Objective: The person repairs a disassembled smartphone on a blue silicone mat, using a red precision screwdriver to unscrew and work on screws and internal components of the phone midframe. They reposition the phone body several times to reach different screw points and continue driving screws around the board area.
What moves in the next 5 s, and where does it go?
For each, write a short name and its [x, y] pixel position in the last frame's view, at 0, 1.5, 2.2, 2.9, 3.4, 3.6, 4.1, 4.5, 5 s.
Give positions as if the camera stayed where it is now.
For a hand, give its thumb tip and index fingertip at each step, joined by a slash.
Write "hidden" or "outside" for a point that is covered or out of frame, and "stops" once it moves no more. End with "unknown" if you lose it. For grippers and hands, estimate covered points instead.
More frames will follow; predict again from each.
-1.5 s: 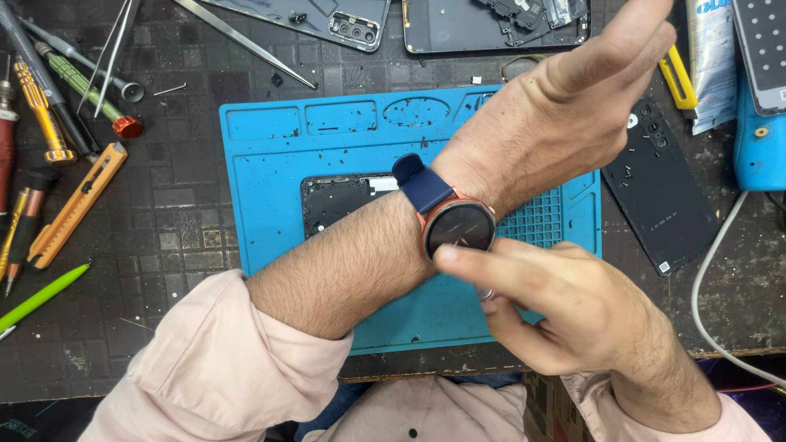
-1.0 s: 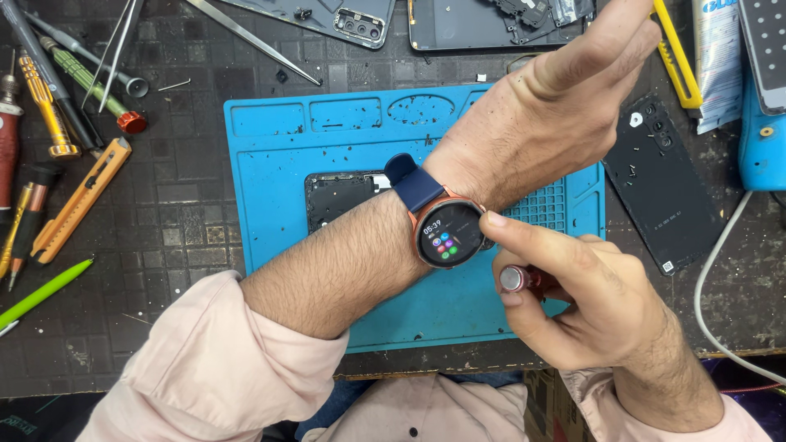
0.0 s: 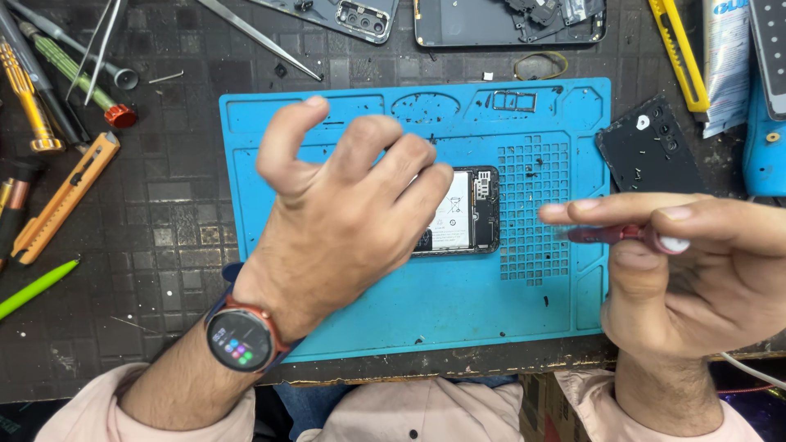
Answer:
red precision screwdriver: [620, 235] [595, 259] [589, 268] [605, 249] [557, 246] [562, 249] [533, 269] [533, 274] [521, 266]
right hand: [640, 228]/[673, 214] [574, 235]/[594, 223] [560, 246]/[594, 228] [614, 236]/[669, 215] [566, 247]/[615, 220] [567, 246]/[621, 221] [531, 293]/[564, 269] [521, 267]/[542, 271] [517, 274]/[543, 270]

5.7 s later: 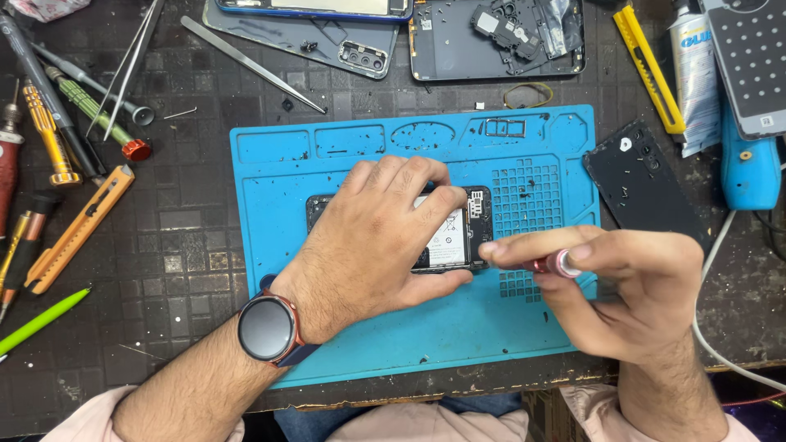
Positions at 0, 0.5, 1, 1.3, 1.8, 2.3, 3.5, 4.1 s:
red precision screwdriver: [540, 264] [527, 278] [530, 281] [523, 276] [572, 268] [558, 263] [578, 215] [588, 215]
left hand: [460, 282]/[455, 199] [460, 281]/[456, 199] [461, 280]/[454, 197] [457, 282]/[450, 197] [459, 283]/[452, 197] [465, 271]/[465, 248] [429, 248]/[421, 237] [438, 250]/[419, 231]
right hand: [544, 275]/[571, 256] [537, 286]/[554, 284] [520, 298]/[552, 286] [524, 295]/[551, 281] [574, 266]/[616, 230] [591, 259]/[637, 241] [597, 208]/[654, 192] [617, 210]/[668, 197]

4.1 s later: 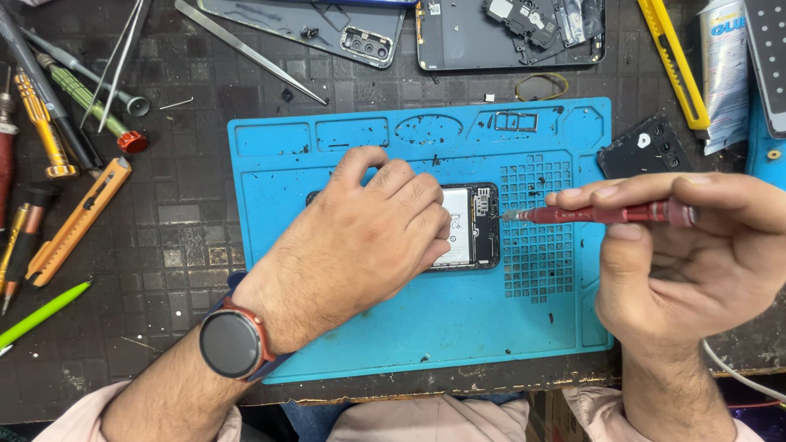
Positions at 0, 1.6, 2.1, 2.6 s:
red precision screwdriver: [599, 215] [586, 173] [579, 175] [574, 176]
right hand: [631, 211]/[687, 198] [575, 169]/[570, 138] [569, 168]/[577, 170] [563, 166]/[569, 166]

